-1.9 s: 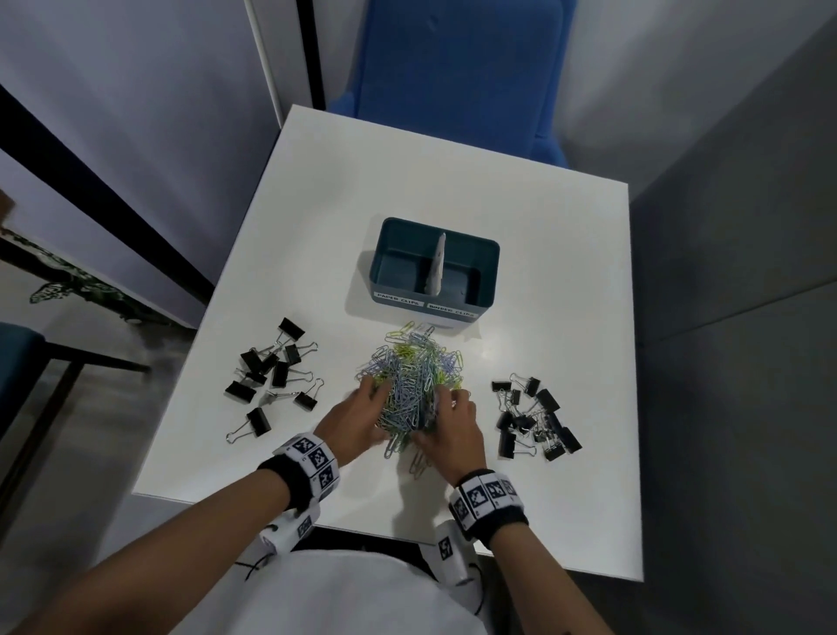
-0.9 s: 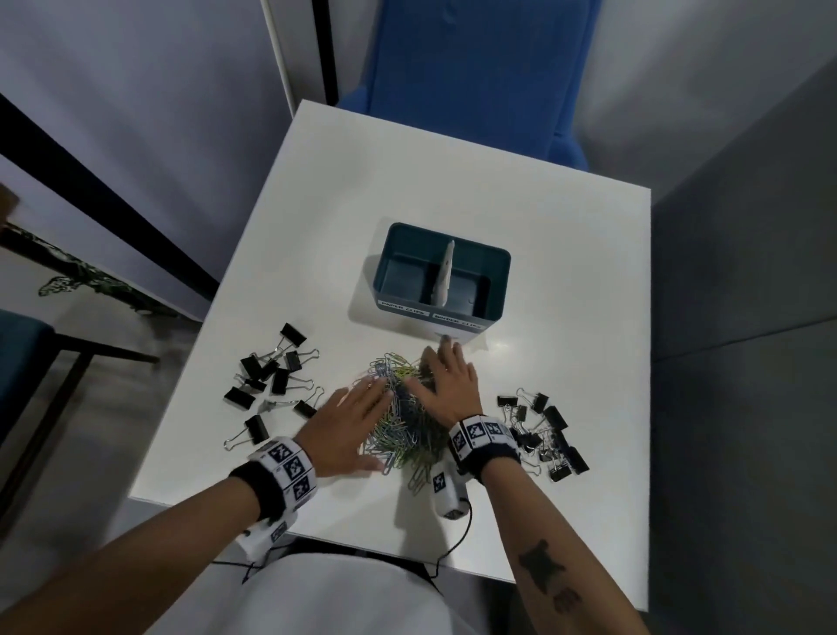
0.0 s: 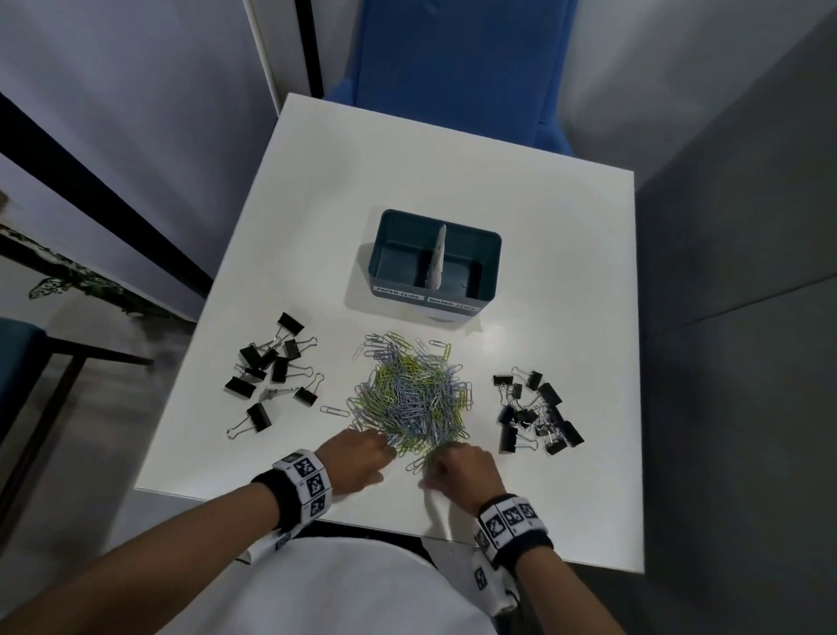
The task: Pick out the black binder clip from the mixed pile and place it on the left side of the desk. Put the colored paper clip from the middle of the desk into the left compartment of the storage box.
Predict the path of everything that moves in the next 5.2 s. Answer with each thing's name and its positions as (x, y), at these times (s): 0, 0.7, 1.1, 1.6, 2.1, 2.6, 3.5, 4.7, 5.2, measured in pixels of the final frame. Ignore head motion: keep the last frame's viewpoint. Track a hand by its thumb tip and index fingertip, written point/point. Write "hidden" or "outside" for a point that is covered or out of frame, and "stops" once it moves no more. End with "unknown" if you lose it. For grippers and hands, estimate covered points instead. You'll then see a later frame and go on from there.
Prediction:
left hand: (378, 473)/(377, 456) (373, 428)/(368, 404) (388, 432)/(386, 369) (389, 394)/(392, 382) (391, 337)/(391, 345) (422, 238)/(424, 223) (394, 398)/(405, 351) (420, 263)/(413, 262) (374, 321)/(379, 325)
right hand: (419, 481)/(436, 474) (431, 437)/(445, 412) (430, 399)/(447, 359) (442, 385)/(437, 376) (454, 379)/(449, 374) (454, 310)/(451, 303) (434, 400)/(434, 360) (454, 379)/(442, 386) (430, 237)/(425, 233)

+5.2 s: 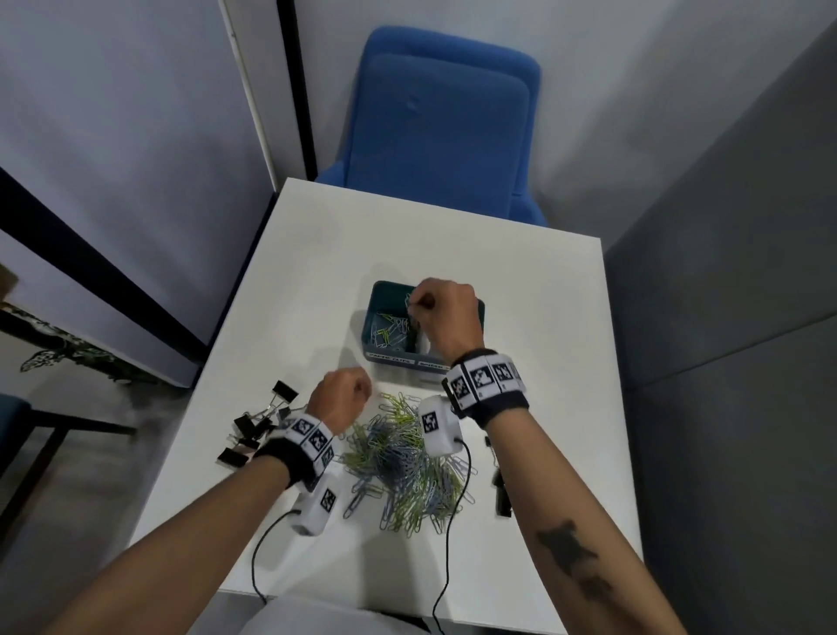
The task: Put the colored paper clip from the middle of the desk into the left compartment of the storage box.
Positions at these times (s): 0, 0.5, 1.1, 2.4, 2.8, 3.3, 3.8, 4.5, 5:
small bunch of paper clips: hidden hidden hidden hidden hidden hidden (435, 442) (394, 304) hidden
left hand: (367, 387)/(372, 391) (392, 465)/(385, 417) (373, 450)/(381, 443) (367, 398)/(365, 385) (382, 485)/(392, 422) (368, 452)/(372, 448) (385, 379)/(389, 379) (361, 370)/(368, 370) (409, 448)/(407, 400)
right hand: (418, 309)/(414, 306) (420, 458)/(419, 406) (429, 456)/(418, 431) (406, 322)/(415, 305) (417, 472)/(422, 420) (428, 454)/(421, 436) (441, 445)/(433, 444) (405, 305)/(400, 292) (435, 422)/(436, 400)

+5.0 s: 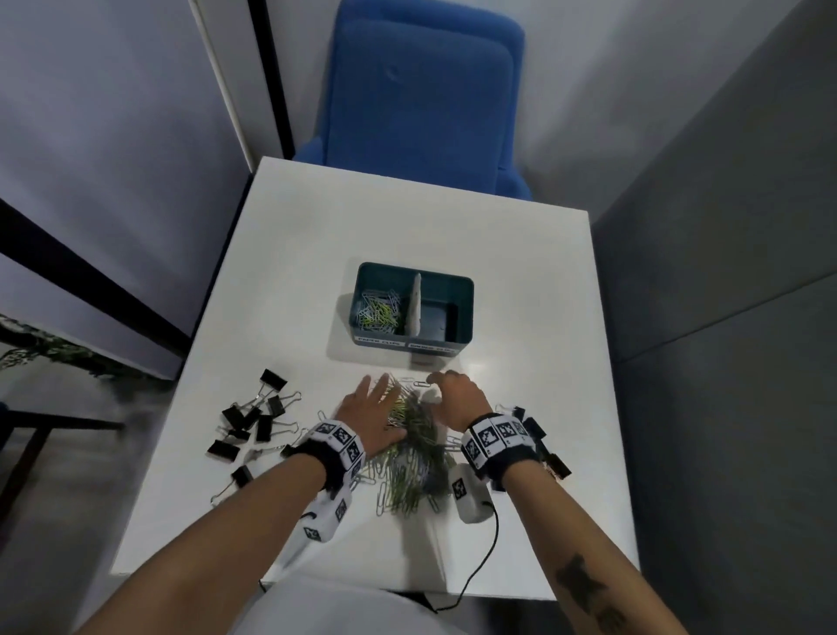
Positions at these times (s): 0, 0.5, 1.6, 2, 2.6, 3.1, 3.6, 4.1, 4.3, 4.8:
pile of colored paper clips: (411, 450) (395, 460) (393, 461) (393, 461) (403, 461) (393, 456) (396, 457) (399, 443) stops
left hand: (403, 430)/(398, 383) (366, 450)/(377, 429) (359, 329)/(368, 325) (319, 424)/(329, 412) (363, 483)/(363, 452) (379, 498)/(368, 462) (372, 508)/(369, 431) (366, 457)/(379, 441) (371, 444)/(371, 443) (397, 297)/(395, 291)
right hand: (428, 403)/(428, 382) (416, 446)/(405, 418) (410, 321)/(401, 322) (404, 356)/(395, 349) (446, 486)/(454, 442) (416, 482)/(421, 434) (427, 508)/(434, 429) (421, 461)/(423, 440) (426, 451)/(423, 443) (435, 427)/(430, 423)

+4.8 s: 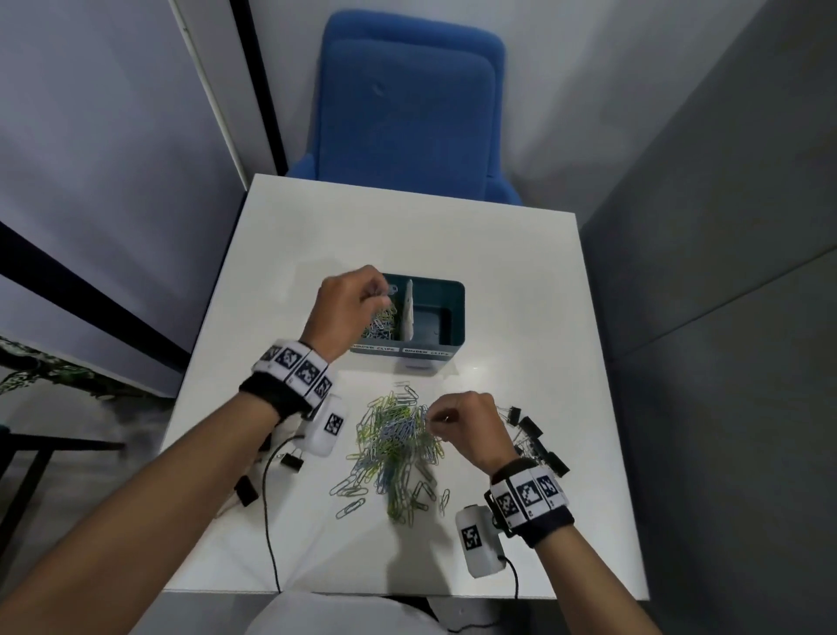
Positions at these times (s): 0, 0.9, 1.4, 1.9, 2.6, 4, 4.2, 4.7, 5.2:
left hand: (387, 301)/(385, 296) (393, 427)/(391, 386) (381, 495)/(382, 430) (368, 469)/(374, 434) (378, 399)/(379, 393) (367, 487)/(385, 428) (375, 481)/(386, 425) (358, 440)/(365, 443) (378, 306)/(382, 303)
right hand: (430, 428)/(425, 424) (415, 360)/(408, 355) (405, 415)/(409, 379) (414, 467)/(403, 435) (429, 443)/(420, 442) (420, 475)/(415, 423) (410, 480)/(410, 429) (427, 448)/(417, 445) (424, 430)/(421, 426)

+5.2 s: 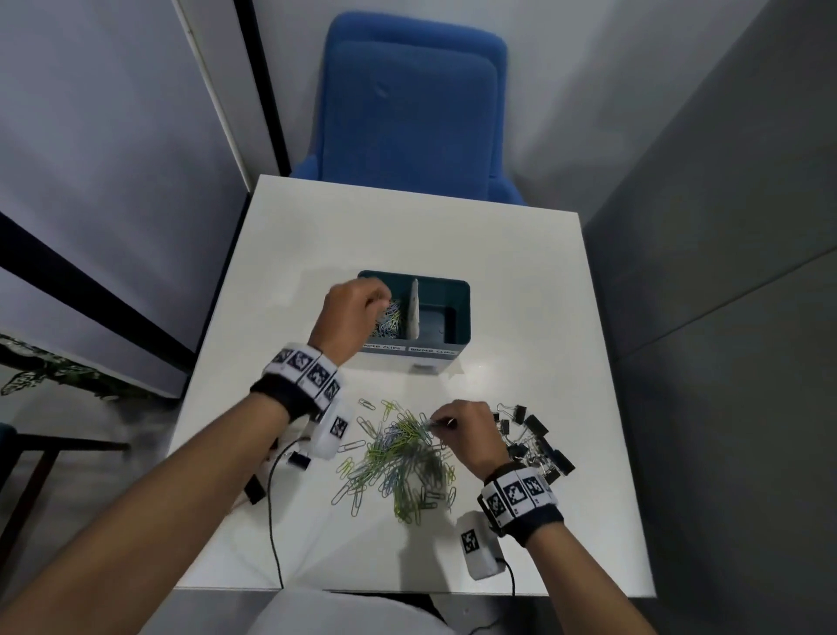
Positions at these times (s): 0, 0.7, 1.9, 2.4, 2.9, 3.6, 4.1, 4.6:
pile of colored paper clips: (399, 461) (399, 461) (397, 455) (393, 460) (393, 460) (415, 469) (394, 462) (401, 453)
small bunch of paper clips: (433, 426) (381, 289) hidden hidden hidden hidden hidden hidden
left hand: (385, 304)/(390, 302) (365, 420)/(366, 410) (375, 445)/(379, 446) (388, 366)/(394, 358) (383, 302)/(387, 286) (403, 441)/(401, 401) (354, 515)/(352, 443) (394, 482)/(378, 420)
right hand: (432, 428)/(428, 423) (391, 286)/(394, 269) (427, 454)/(413, 451) (437, 439)/(428, 434) (425, 344)/(417, 343) (427, 432)/(429, 406) (434, 512)/(444, 462) (412, 485)/(435, 422)

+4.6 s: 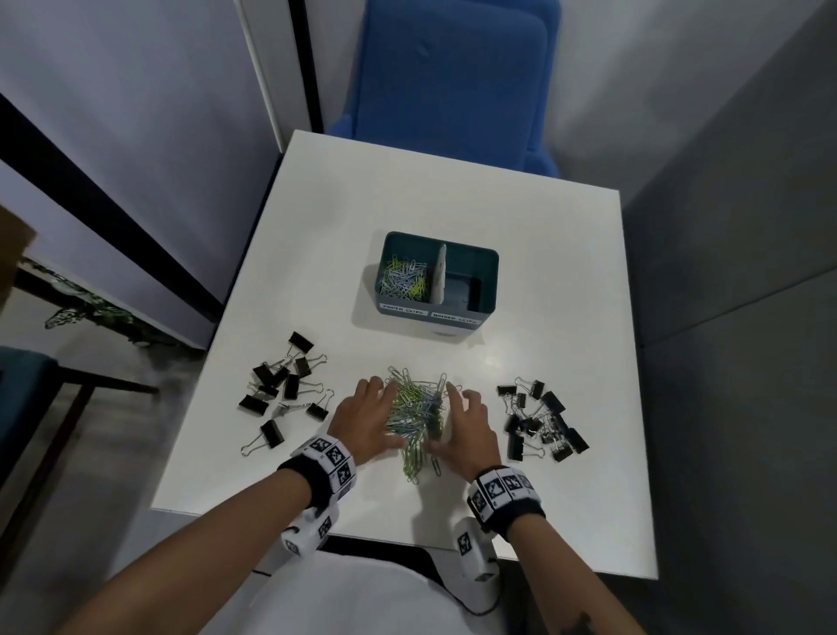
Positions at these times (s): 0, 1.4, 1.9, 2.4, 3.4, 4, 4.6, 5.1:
small bunch of paper clips: hidden (446, 383) (412, 252) hidden hidden hidden hidden hidden
left hand: (405, 444)/(393, 383) (410, 263)/(410, 259) (373, 353)/(377, 349) (392, 460)/(392, 402) (391, 378)/(396, 376) (386, 284)/(396, 276) (393, 434)/(397, 395) (372, 450)/(378, 422)
right hand: (422, 448)/(449, 390) (445, 392)/(443, 382) (418, 265)/(417, 252) (432, 432)/(438, 391) (438, 417)/(433, 413) (436, 321)/(437, 318) (436, 389)/(436, 377) (430, 451)/(436, 414)

